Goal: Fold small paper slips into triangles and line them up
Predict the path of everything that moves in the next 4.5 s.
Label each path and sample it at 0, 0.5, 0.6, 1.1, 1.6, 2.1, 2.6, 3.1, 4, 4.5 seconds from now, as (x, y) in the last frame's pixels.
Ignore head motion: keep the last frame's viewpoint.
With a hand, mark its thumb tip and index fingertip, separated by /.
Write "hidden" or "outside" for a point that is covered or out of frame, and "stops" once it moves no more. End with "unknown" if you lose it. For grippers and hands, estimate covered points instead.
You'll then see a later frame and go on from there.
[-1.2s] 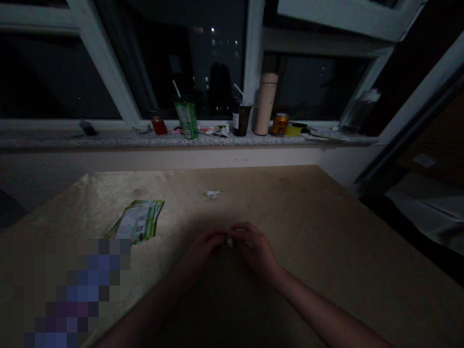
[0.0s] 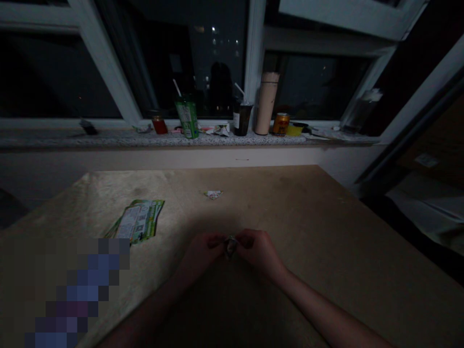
green and white paper slip folded into a triangle: (231, 246) (230, 248) (230, 248) (232, 245) (232, 235) (222, 229) (216, 228) (208, 229) (220, 236) (224, 241)
left hand: (228, 246)/(233, 244) (226, 246)/(233, 244) (227, 247)/(233, 245) (230, 244)/(235, 244) (232, 245)/(238, 235) (229, 235)/(235, 234) (224, 230)/(227, 233) (218, 229)/(223, 235) (224, 233)/(224, 233) (224, 237)/(225, 242)
right hand: (238, 247)/(233, 247) (238, 248)/(232, 248) (238, 247)/(233, 248) (240, 243)/(237, 244) (240, 239)/(235, 242) (233, 240)/(225, 230) (231, 244)/(221, 231) (227, 255)/(213, 239) (230, 237)/(231, 250) (228, 239)/(230, 253)

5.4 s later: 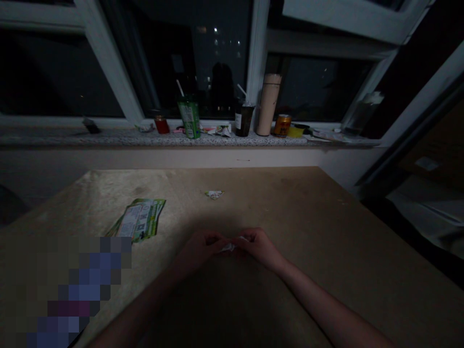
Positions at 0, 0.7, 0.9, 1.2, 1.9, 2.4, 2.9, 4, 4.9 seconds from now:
green and white paper slip folded into a triangle: (229, 246) (230, 250) (230, 248) (232, 241) (233, 233) (230, 234) (228, 231) stops
left hand: (229, 241)/(231, 250) (231, 246)/(229, 260) (231, 244)/(230, 257) (229, 239)/(230, 246) (227, 240)/(226, 231) (224, 234)/(227, 232) (218, 226)/(227, 227) (219, 227)/(226, 228) (216, 222)/(222, 228)
right hand: (230, 241)/(232, 251) (233, 242)/(237, 252) (233, 239)/(235, 249) (233, 239)/(231, 242) (233, 239)/(234, 235) (239, 233)/(235, 229) (239, 227)/(232, 232) (247, 220)/(232, 225) (243, 224)/(235, 227)

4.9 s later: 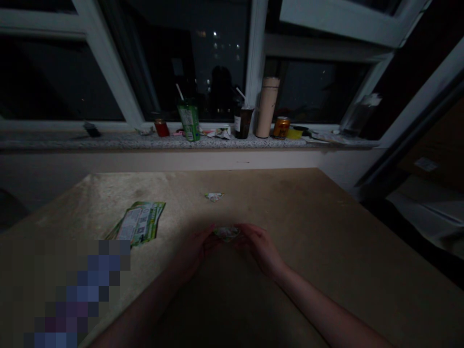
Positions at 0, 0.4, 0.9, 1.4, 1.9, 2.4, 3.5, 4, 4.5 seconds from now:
green and white paper slip folded into a triangle: (227, 233) (227, 237) (230, 237) (229, 234) (230, 230) (233, 214) (232, 197) stops
left hand: (216, 225)/(222, 230) (218, 228)/(223, 232) (221, 230)/(226, 233) (217, 226)/(225, 235) (221, 228)/(222, 228) (224, 211)/(224, 213) unknown
right hand: (243, 227)/(234, 229) (238, 232)/(233, 238) (244, 225)/(238, 234) (242, 228)/(239, 230) (242, 226)/(240, 228) (242, 210)/(243, 212) (239, 195)/(240, 197) (239, 196)/(239, 198) (244, 196)/(246, 193)

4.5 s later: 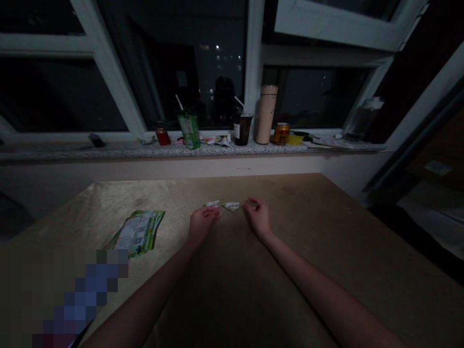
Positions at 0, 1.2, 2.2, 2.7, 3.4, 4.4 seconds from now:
green and white printed paper slip: (137, 233) (137, 233) (138, 233) (144, 233) (175, 243) (232, 261)
left hand: (218, 210)/(217, 207) (149, 235)/(152, 227) (155, 253)/(142, 240) (155, 252)/(137, 240) (183, 263)/(187, 234) (226, 293)/(231, 257)
right hand: (246, 204)/(248, 200) (199, 241)/(193, 234) (157, 259)/(150, 239) (165, 248)/(156, 245) (197, 259)/(189, 255) (250, 286)/(242, 278)

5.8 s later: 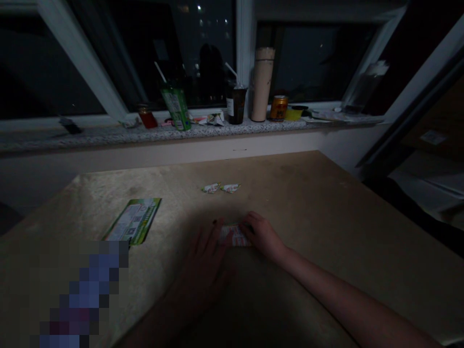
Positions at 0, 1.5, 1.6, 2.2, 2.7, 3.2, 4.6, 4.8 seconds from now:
left hand: (231, 265)/(235, 235) (240, 275)/(242, 243) (240, 276)/(242, 243) (240, 277)/(242, 243) (243, 280)/(243, 243) (243, 286)/(243, 243) (245, 291)/(241, 248) (244, 296)/(240, 250)
right hand: (241, 226)/(241, 231) (244, 226)/(240, 230) (244, 226)/(238, 227) (245, 227)/(240, 227) (245, 227)/(242, 225) (258, 267)/(244, 251) (258, 259)/(245, 251) (255, 262)/(242, 250)

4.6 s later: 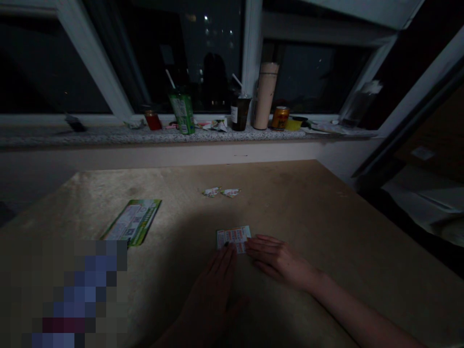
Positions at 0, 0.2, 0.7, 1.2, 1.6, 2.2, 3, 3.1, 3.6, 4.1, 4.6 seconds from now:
green and white printed paper slip: (234, 240) (234, 240) (234, 239) (233, 240) (233, 239) (233, 240) (235, 240) (235, 241) (234, 242) (234, 242) (236, 252)
left hand: (242, 297)/(239, 253) (241, 302)/(239, 254) (238, 302)/(237, 256) (237, 304)/(234, 258) (235, 312)/(230, 259) (242, 314)/(233, 258) (240, 314)/(232, 259) (240, 314)/(232, 259) (233, 312)/(221, 260) (225, 303)/(219, 259) (222, 264)/(222, 241)
right hand: (256, 264)/(243, 256) (253, 267)/(240, 254) (248, 289)/(236, 253) (240, 283)/(234, 255) (242, 279)/(234, 255) (243, 285)/(232, 255) (250, 275)/(240, 254) (251, 275)/(240, 255) (255, 273)/(243, 251) (254, 270)/(246, 250) (252, 272)/(245, 263)

